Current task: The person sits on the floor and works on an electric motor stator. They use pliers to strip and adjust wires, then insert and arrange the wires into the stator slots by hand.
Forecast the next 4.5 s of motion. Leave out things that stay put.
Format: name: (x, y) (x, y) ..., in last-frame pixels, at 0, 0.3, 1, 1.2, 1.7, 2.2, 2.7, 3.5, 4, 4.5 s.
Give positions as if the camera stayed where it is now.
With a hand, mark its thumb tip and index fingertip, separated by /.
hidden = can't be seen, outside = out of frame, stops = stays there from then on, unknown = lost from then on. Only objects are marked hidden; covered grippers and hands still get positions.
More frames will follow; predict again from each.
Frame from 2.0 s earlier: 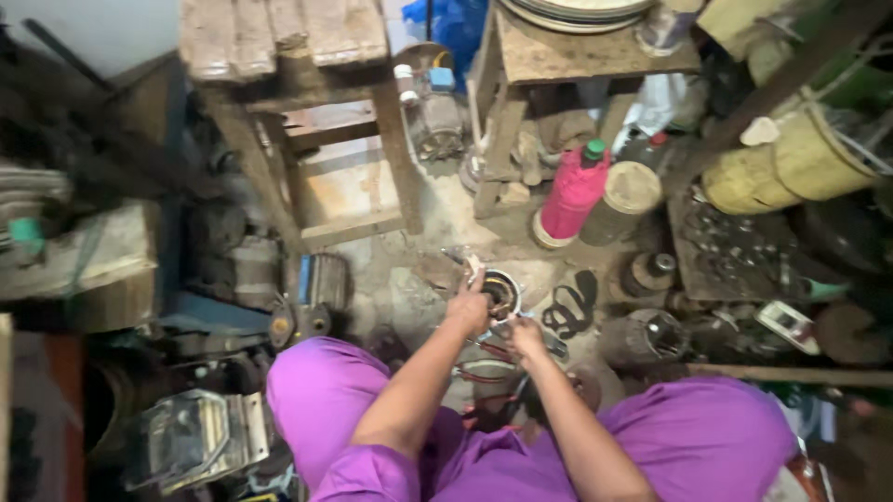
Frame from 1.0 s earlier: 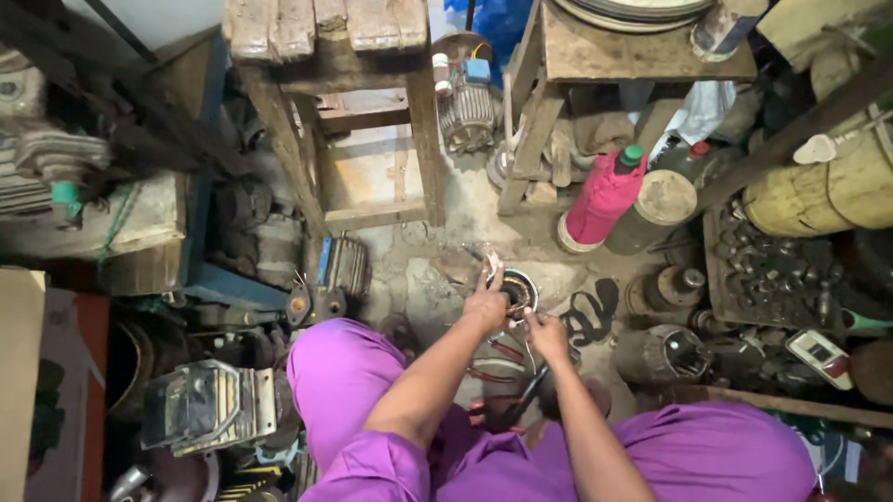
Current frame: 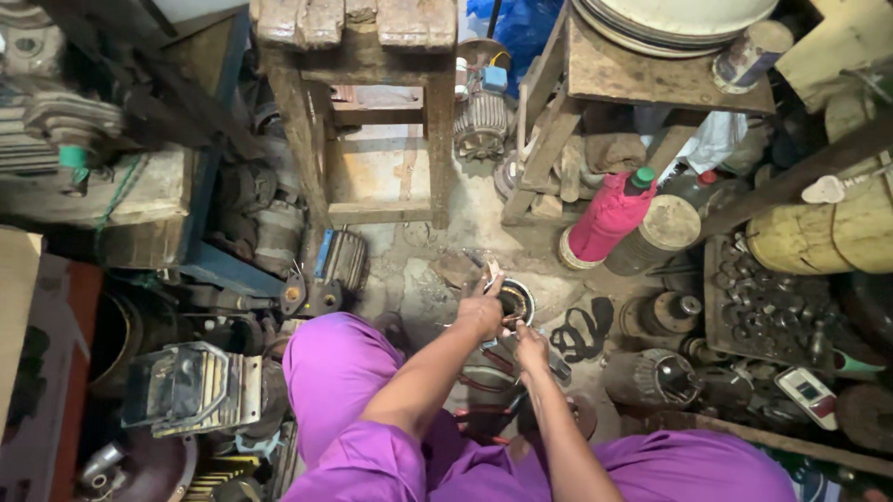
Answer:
thin white wire sleeve: (519, 374) (520, 377) (548, 381) (573, 388) (571, 352) (566, 342) (565, 338) (544, 343) (535, 328) (530, 327)
left hand: (505, 338)/(497, 315) (503, 338)/(494, 314) (502, 325)/(497, 316) (505, 339)/(500, 307) (562, 355)/(565, 345) (555, 348)/(558, 333) (548, 341)/(542, 333) (536, 332)/(529, 324) (526, 332)/(531, 327) (525, 330)/(529, 320)
right hand: (520, 316)/(511, 330) (518, 315)/(516, 331) (552, 384)/(552, 394) (575, 387)/(576, 386) (585, 353)/(589, 359) (594, 347)/(596, 353) (595, 339)/(597, 348) (547, 351)/(577, 329) (541, 328)/(549, 334) (536, 320)/(543, 326)

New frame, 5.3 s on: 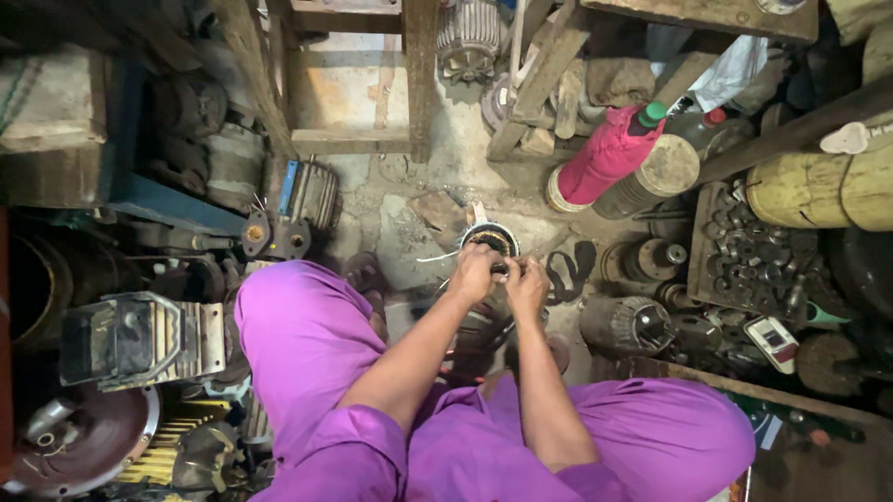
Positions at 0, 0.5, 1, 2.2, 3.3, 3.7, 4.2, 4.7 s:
thin white wire sleeve: hidden hidden hidden (536, 235) (564, 269) stops
thin white wire sleeve: (437, 258) (437, 258) (437, 258) (437, 258) (458, 254) (466, 238) (475, 220) (451, 241)
left hand: (501, 280)/(500, 261) (501, 278)/(501, 261) (504, 276)/(502, 257) (498, 276)/(502, 258) (456, 250)/(440, 258) (444, 245)/(448, 234) (498, 286)/(467, 225) (483, 289)/(474, 234)
right hand: (508, 258)/(513, 262) (509, 263)/(514, 267) (521, 253)/(517, 251) (529, 234)/(513, 246) (608, 301)/(592, 293) (474, 236)/(471, 231) (493, 214)/(485, 227) (473, 251)/(478, 237)

